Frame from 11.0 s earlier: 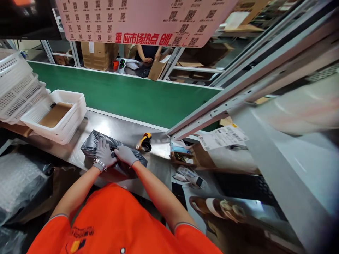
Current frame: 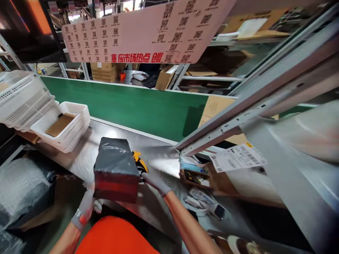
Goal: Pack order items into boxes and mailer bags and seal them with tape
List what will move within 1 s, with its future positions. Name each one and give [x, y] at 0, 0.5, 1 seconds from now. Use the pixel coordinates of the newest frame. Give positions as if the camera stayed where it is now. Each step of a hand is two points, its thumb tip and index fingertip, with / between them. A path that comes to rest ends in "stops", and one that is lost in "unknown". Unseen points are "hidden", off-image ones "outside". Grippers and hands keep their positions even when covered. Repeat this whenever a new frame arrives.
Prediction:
black plastic-wrapped box: [115, 169] [113, 134] [117, 126]
yellow tape dispenser: [140, 164] [136, 139] [132, 160]
left hand: [95, 181]/[100, 192] [99, 135]/[91, 133] [105, 126]/[99, 118]
right hand: [141, 171]/[136, 162] [140, 142]/[135, 136] [135, 165]/[131, 159]

